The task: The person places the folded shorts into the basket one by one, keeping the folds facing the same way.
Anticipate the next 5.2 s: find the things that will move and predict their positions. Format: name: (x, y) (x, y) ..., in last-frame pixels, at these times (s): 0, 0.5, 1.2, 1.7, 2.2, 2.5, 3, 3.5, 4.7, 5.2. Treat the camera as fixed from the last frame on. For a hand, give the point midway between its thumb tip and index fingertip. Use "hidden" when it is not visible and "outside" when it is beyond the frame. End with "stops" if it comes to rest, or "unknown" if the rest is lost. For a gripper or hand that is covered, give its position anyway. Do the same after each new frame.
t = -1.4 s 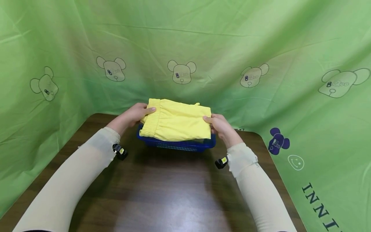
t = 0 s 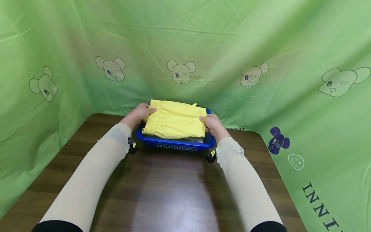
left hand: (157, 110) (157, 109) (157, 111) (159, 111) (156, 113) (156, 113) (155, 113) (154, 115) (159, 122) (155, 126)
right hand: (203, 117) (204, 117) (204, 121) (205, 120) (206, 121) (207, 121) (208, 118) (206, 119) (204, 126) (207, 130)

